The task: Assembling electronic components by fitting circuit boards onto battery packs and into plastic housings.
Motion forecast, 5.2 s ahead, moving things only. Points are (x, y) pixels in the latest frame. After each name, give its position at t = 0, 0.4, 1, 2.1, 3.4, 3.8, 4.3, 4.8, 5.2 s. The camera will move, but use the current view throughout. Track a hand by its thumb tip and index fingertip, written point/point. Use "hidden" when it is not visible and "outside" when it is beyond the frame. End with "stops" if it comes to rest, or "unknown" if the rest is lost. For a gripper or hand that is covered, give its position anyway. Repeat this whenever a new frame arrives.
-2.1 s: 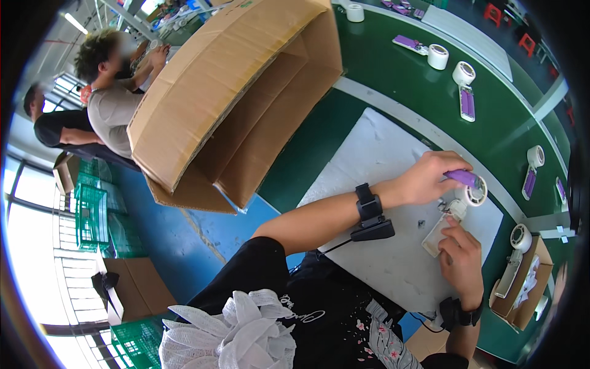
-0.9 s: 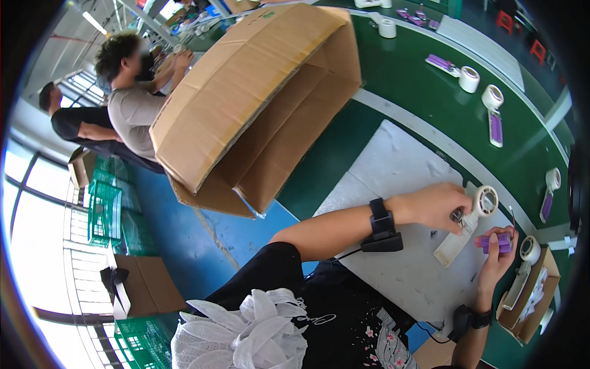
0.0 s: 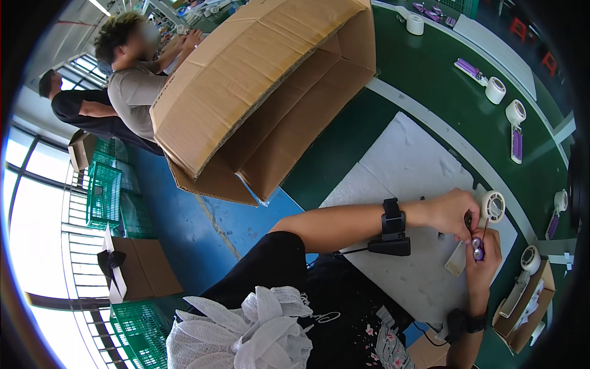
purple battery pack: (478, 249) (479, 246) (482, 233) (487, 240) (481, 237) (481, 237) (481, 237) (473, 230) (477, 253)
small green circuit board: (468, 220) (470, 217) (480, 211) (479, 210) (475, 207) (476, 208) (476, 210) (466, 201) (471, 222)
left hand: (465, 244)/(469, 231) (467, 239)/(472, 229) (477, 223)/(483, 215) (479, 212)/(477, 211) (466, 214)/(477, 206) (467, 213)/(478, 207) (468, 215)/(479, 209) (457, 210)/(471, 201) (463, 231)/(478, 221)
right hand: (471, 242)/(477, 237) (471, 241)/(478, 236) (476, 228)/(485, 221) (481, 223)/(481, 220) (474, 224)/(476, 223) (474, 225)/(476, 225) (471, 226)/(475, 227) (464, 217)/(465, 212) (470, 236)/(471, 234)

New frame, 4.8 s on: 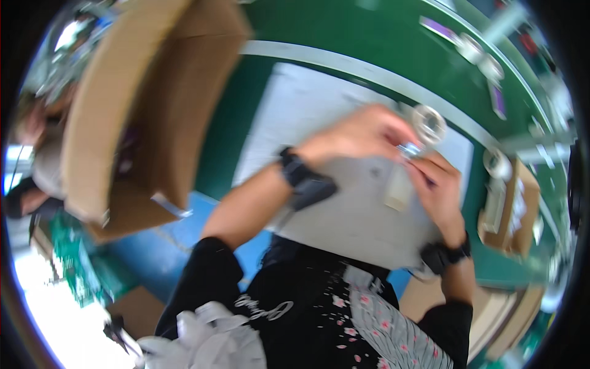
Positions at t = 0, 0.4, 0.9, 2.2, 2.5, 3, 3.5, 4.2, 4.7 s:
purple battery pack: (429, 181) (443, 204) (450, 202) (449, 179) (453, 172) (450, 175) (449, 179) (448, 176) (452, 175)
small green circuit board: (408, 150) (422, 174) (434, 186) (441, 165) (442, 157) (440, 159) (431, 164) (430, 161) (435, 166)
open white handheld fan housing: (412, 155) (412, 155) (412, 155) (412, 155) (432, 161) (429, 163) (426, 164) (426, 164) (432, 163)
left hand: (400, 164)/(415, 149) (413, 187)/(431, 172) (420, 200)/(438, 186) (424, 165)/(436, 158) (431, 165)/(440, 152) (432, 166)/(439, 151) (423, 169)/(430, 154) (421, 169)/(427, 153) (432, 161)/(443, 159)
right hand: (412, 169)/(412, 162) (426, 189)/(427, 187) (433, 194)/(442, 178) (436, 168)/(445, 154) (440, 161)/(447, 149) (442, 165)/(444, 151) (435, 170)/(437, 158) (434, 166)/(438, 158) (438, 170)/(446, 165)

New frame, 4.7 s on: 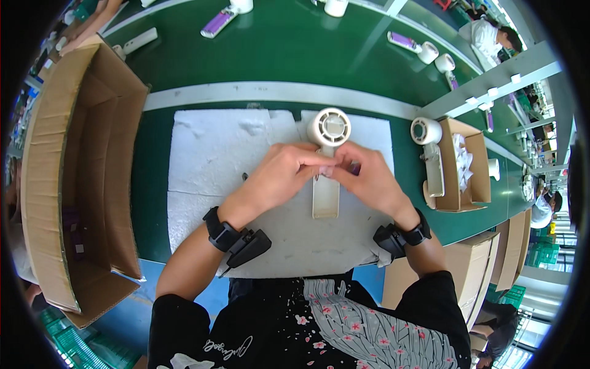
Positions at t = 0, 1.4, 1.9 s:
purple battery pack: (354, 168) (352, 187) (387, 199)
small green circuit board: (326, 170) (325, 170) (362, 180)
open white handheld fan housing: (327, 164) (328, 170) (356, 179)
closed white handheld fan: hidden (395, 134) (433, 175)
left hand: (320, 167)/(332, 160) (316, 177)/(332, 165) (352, 187)/(365, 176)
right hand: (332, 173)/(340, 163) (392, 147)/(408, 131) (383, 209)/(386, 186)

